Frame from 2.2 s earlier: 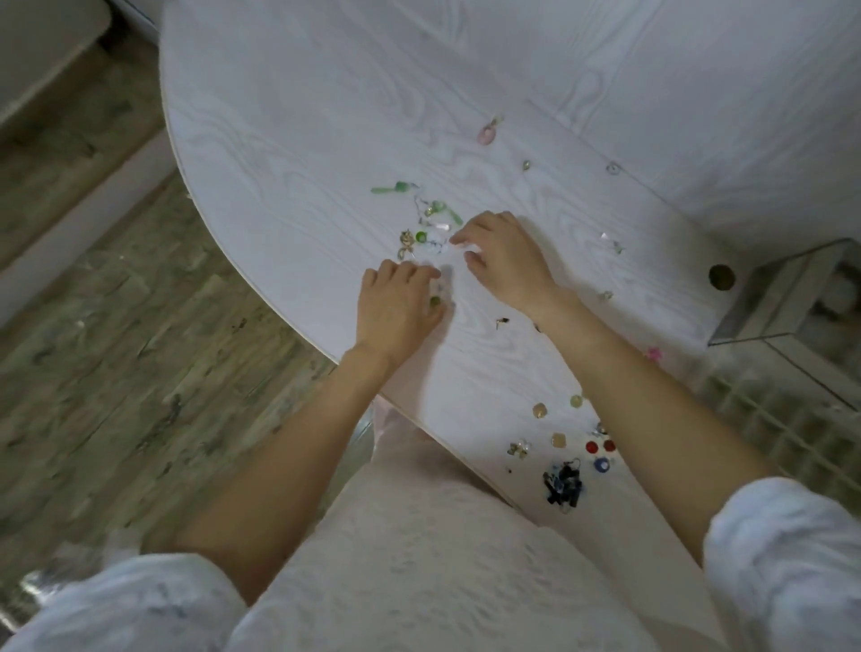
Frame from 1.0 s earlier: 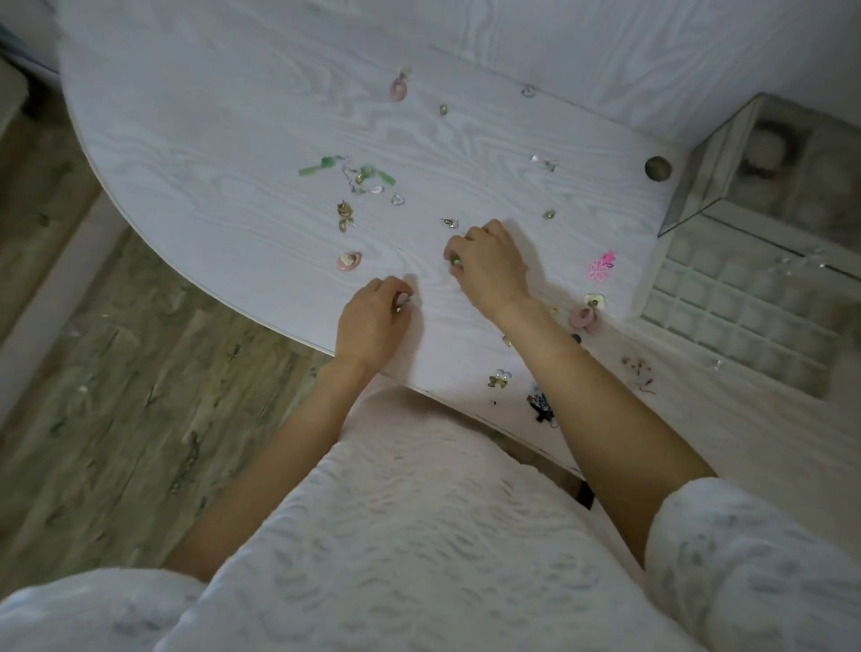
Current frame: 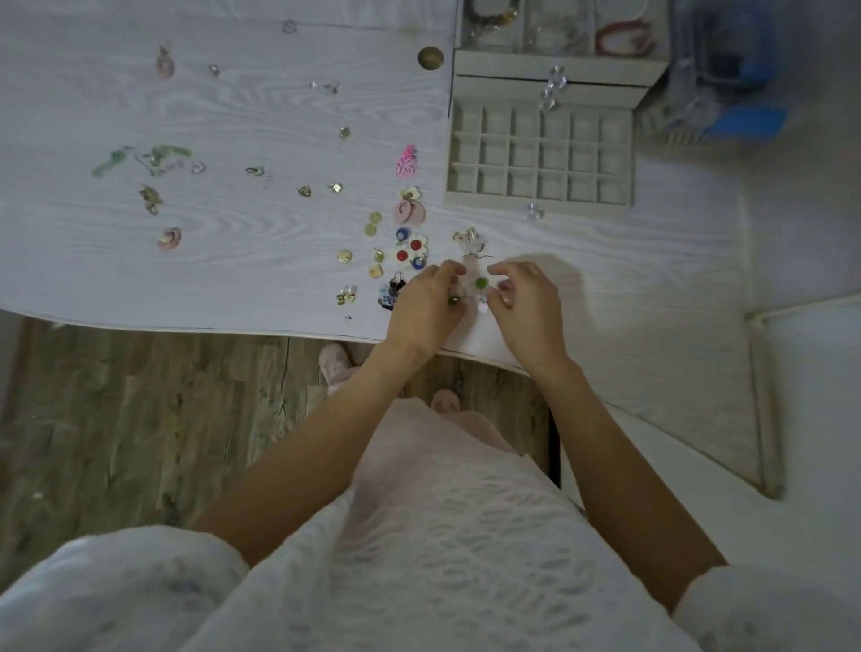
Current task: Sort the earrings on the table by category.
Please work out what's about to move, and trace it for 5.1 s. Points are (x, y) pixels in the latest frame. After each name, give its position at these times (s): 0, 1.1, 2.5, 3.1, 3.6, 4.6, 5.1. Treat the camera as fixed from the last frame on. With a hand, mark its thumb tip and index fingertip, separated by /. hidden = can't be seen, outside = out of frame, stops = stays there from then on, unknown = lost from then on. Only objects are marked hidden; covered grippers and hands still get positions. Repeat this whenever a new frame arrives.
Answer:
long pale green earring: (110, 161) (110, 161) (111, 154) (79, 159) (278, 236) (307, 233) (310, 242)
long pale green earring: (170, 152) (170, 152) (163, 151) (180, 129) (315, 235) (325, 236) (326, 237)
left hand: (458, 301)/(459, 271) (214, 247)/(216, 235) (106, 159)/(104, 143) (92, 158)/(104, 155) (288, 235)/(290, 227) (307, 240)/(307, 217) (284, 226)/(287, 215)
right hand: (492, 289)/(490, 269) (341, 198)/(329, 192) (166, 140)/(165, 136) (175, 127)/(174, 126) (299, 232)/(311, 239) (323, 236)/(326, 214) (322, 235)/(316, 211)

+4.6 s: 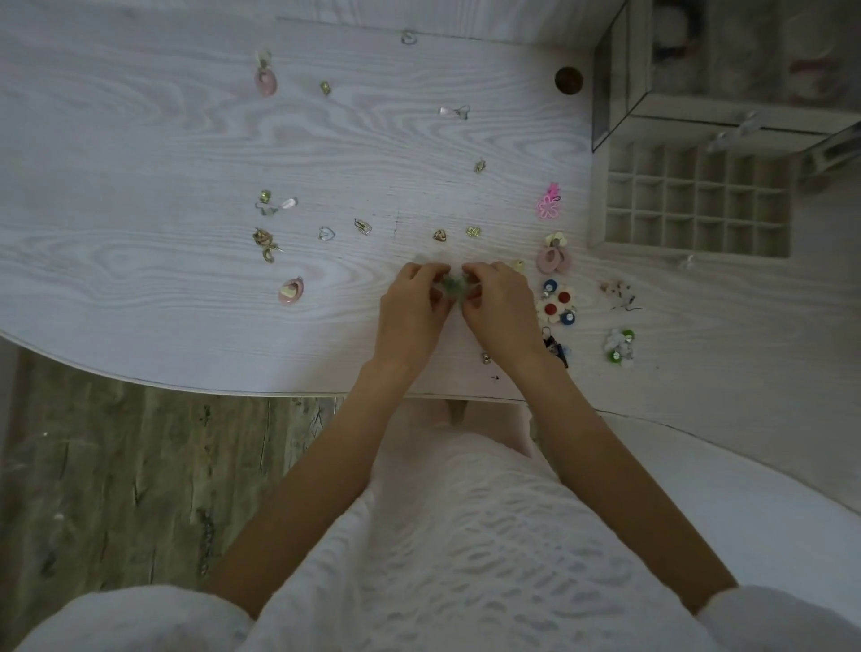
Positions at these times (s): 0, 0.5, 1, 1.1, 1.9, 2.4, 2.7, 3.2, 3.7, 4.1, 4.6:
pink ring earring with heart: (266, 78) (266, 78) (266, 78) (266, 78) (294, 135) (298, 154) (250, 197) (344, 312) (399, 326) (422, 338) (431, 339)
pink ring earring with heart: (291, 290) (291, 290) (291, 290) (291, 290) (291, 290) (291, 290) (300, 291) (395, 296) (415, 331) (437, 340) (448, 341)
silver dangling earring: (456, 112) (456, 112) (456, 112) (456, 112) (374, 131) (377, 144) stops
left hand: (449, 293)/(446, 266) (431, 281)/(429, 266) (287, 170)/(286, 154) (261, 154)/(250, 131) (293, 150)/(292, 139) (297, 154)/(289, 152) (272, 204)/(267, 186) (355, 312)/(340, 300) (405, 332)/(403, 309) (423, 354)/(426, 320) (428, 351)/(432, 318)
right hand: (468, 289)/(465, 262) (468, 288)/(460, 261) (467, 136)/(460, 105) (460, 122)/(456, 94) (378, 138)/(364, 134) (297, 285)/(290, 268) (307, 299)/(303, 292) (395, 287)/(397, 282) (416, 342)/(409, 320) (449, 354)/(441, 329) (442, 345)/(448, 325)

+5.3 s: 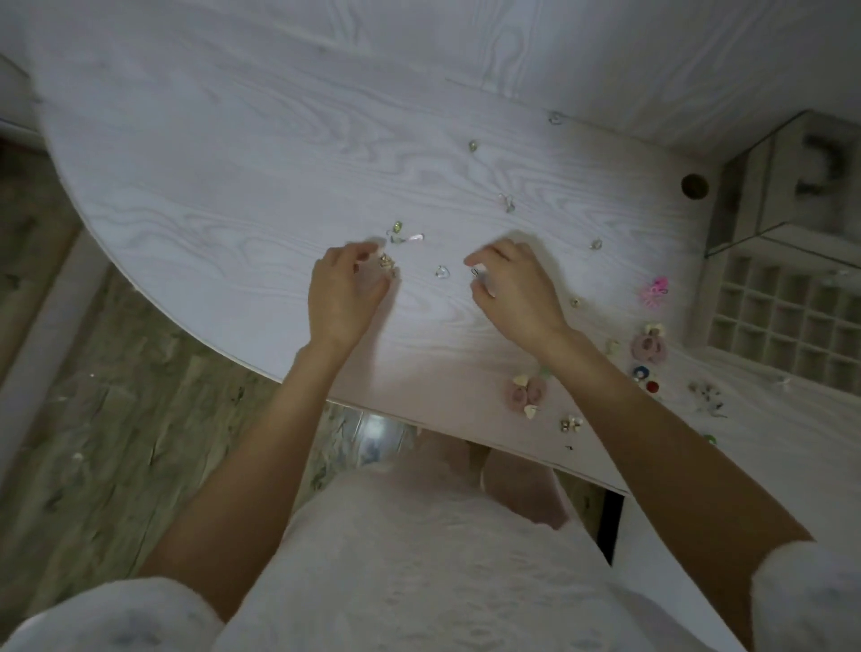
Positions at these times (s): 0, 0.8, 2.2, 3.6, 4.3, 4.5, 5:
silver dangling earring: (507, 203) (508, 231) (622, 293) hidden hidden hidden hidden
silver dangling earring: (406, 238) (406, 233) (602, 280) hidden hidden hidden hidden
small silver earring: (596, 243) (596, 243) (596, 243) (594, 248) (577, 273) (580, 278) (587, 294)
gold heart earring: (546, 300) (546, 300) (546, 300) (546, 300) (527, 290) stops
small gold stud earring: (576, 301) (576, 301) (576, 301) (576, 301) (534, 278) (530, 276) hidden
left hand: (392, 271)/(376, 248) (413, 225)/(408, 228) (601, 289)/(611, 269) (566, 306)/(561, 286) (528, 286)/(521, 271) (529, 289)/(530, 272) (555, 272)/(557, 272)
right hand: (479, 276)/(469, 257) (516, 228)/(509, 229) (616, 302)/(625, 291) (598, 248)/(592, 245) (576, 271)/(573, 268) (577, 280)/(573, 274) (585, 296)/(585, 294)

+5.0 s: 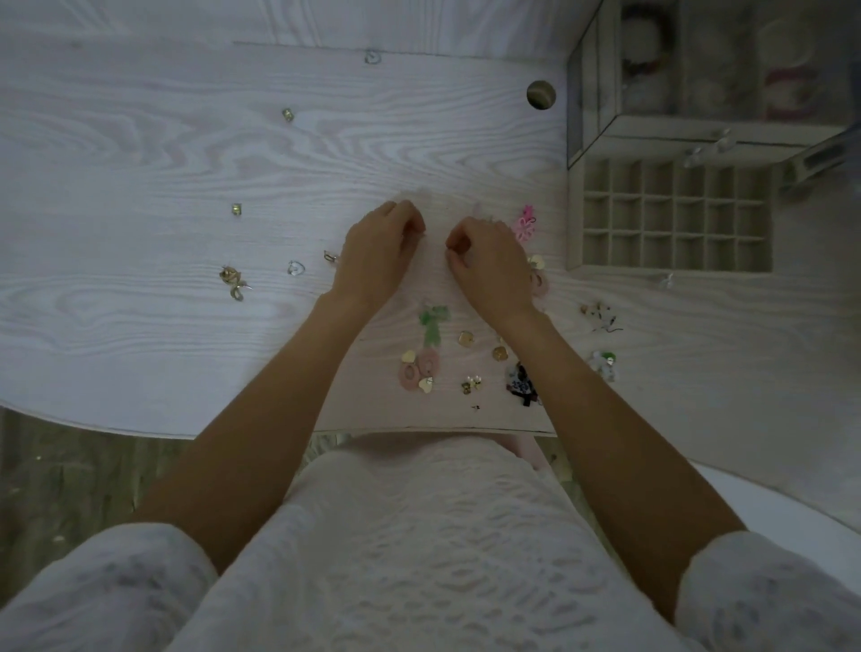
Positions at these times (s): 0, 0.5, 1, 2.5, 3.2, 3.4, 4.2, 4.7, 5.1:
silver open heart earring: (373, 56) (373, 56) (373, 56) (355, 208) (499, 257) stops
silver open heart earring: (296, 268) (296, 268) (296, 268) (301, 277) (465, 260) (474, 255) stops
small silver earring: (455, 246) (452, 251) (435, 246) hidden hidden hidden hidden (420, 235) (420, 235)
left hand: (412, 233)/(415, 232) (408, 261)/(404, 244) (382, 242)/(385, 239) (297, 275)/(289, 273) (464, 261)/(463, 258) (473, 252)/(473, 246) (468, 254)/(469, 242) (458, 343)/(466, 318) (461, 336)/(459, 329)
right hand: (451, 249)/(452, 246) (451, 248)/(453, 246) (434, 244)/(436, 242) (354, 210)/(344, 197) (502, 255)/(501, 254) (508, 243)/(506, 235) (507, 253)/(502, 236) (530, 353)/(532, 345) (501, 364)/(516, 366)

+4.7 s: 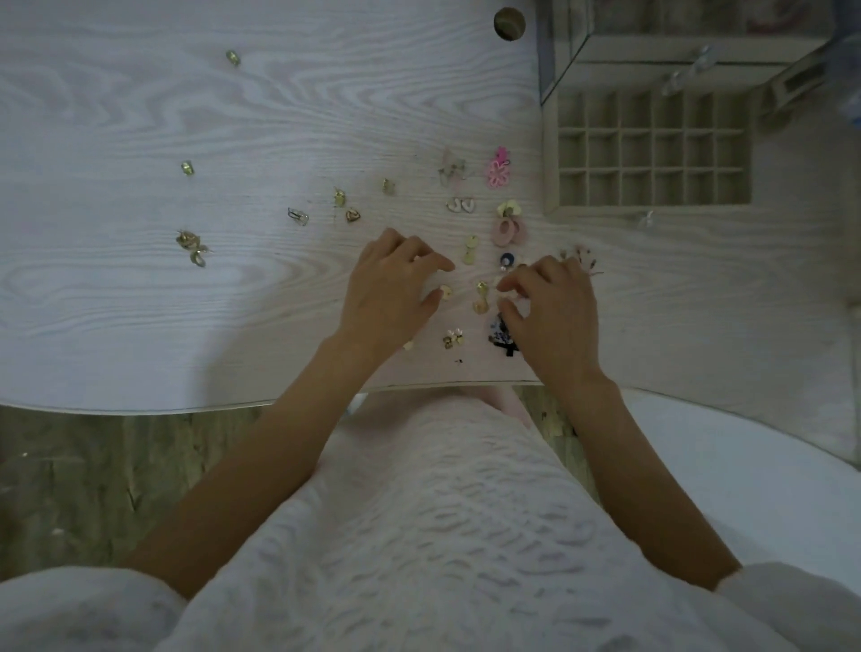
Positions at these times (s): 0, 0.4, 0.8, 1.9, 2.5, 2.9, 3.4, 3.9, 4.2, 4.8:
gold square earring: (480, 307) (477, 305) (454, 292) (454, 276) stops
gold earring with black drop: (482, 289) (482, 289) (481, 288) (479, 285) (399, 205) (359, 232) stops
gold heart earring: (186, 239) (186, 239) (186, 239) (186, 239) (186, 239) (186, 239) (186, 239) (225, 239) (236, 234) (236, 234)
gold hoop earring: (198, 258) (198, 258) (198, 258) (198, 258) (198, 258) (198, 258) (207, 258) (216, 257) (219, 270) (226, 284)
gold hoop earring: (194, 243) (194, 243) (194, 243) (194, 243) (194, 243) (194, 243) (211, 243) (227, 242) (231, 243) (271, 230)
left hand: (434, 294)/(441, 268) (437, 288)/(434, 281) (436, 285)/(437, 274) (424, 269)/(424, 258) (323, 237)/(319, 215) (306, 248)/(306, 226) (218, 276)/(192, 247) (218, 258)/(212, 234) (221, 268)/(209, 255) (230, 291)/(229, 266)
right hand: (508, 299)/(510, 291) (480, 314)/(496, 315) (468, 302)/(464, 293) (484, 289)/(488, 282) (390, 213)/(395, 203) (401, 202)/(388, 188) (365, 234)/(353, 223) (355, 239)/(336, 225) (271, 235)/(252, 221) (263, 229)/(271, 222)

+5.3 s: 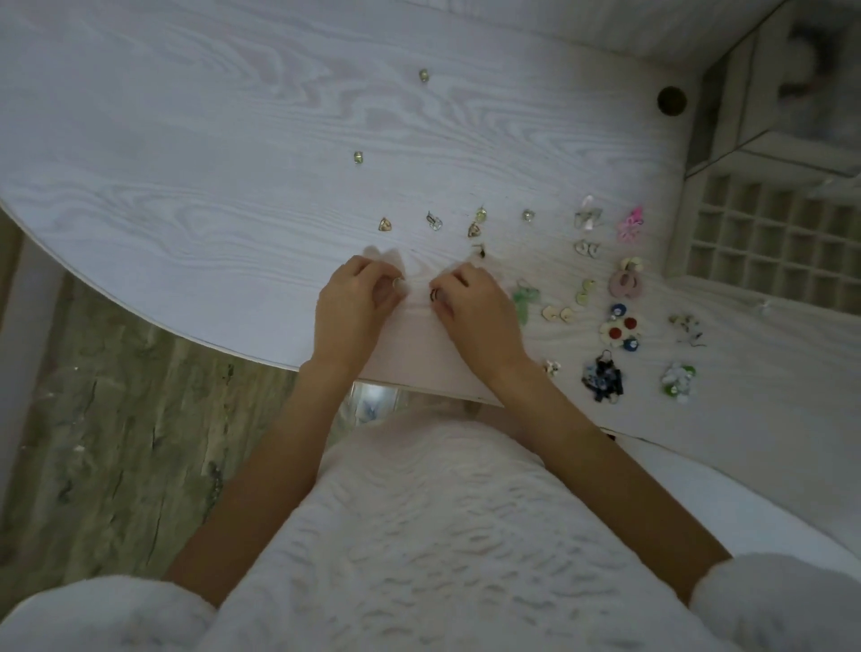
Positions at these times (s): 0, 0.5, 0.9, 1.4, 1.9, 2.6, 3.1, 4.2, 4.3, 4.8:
small silver earring: (529, 215) (529, 215) (529, 215) (529, 215) (529, 215) (508, 233) (493, 226) (483, 294) (482, 300) (487, 292)
small silver earring: (435, 220) (435, 220) (435, 220) (435, 220) (435, 220) (432, 232) (431, 234) (472, 289) (476, 296) (479, 292)
gold hoop earring: (400, 282) (482, 268) (547, 256) (557, 257) stops
gold hoop earring: (436, 294) (503, 281) (557, 269) (563, 260) stops
left hand: (404, 287)/(396, 279) (532, 271)/(526, 252) (539, 256)/(535, 248) (529, 267)/(545, 250) (417, 222)/(412, 203) (437, 236)/(430, 229) (431, 243)/(424, 230) (463, 293)/(470, 276) (460, 297)/(469, 271) (478, 297)/(478, 284)
right hand: (442, 299)/(439, 295) (563, 272)/(564, 263) (564, 267)/(569, 269) (580, 267)/(578, 260) (535, 214)/(528, 198) (518, 238)/(511, 217) (496, 226)/(495, 225) (493, 296)/(495, 294) (511, 304)/(509, 289) (490, 290)/(497, 292)

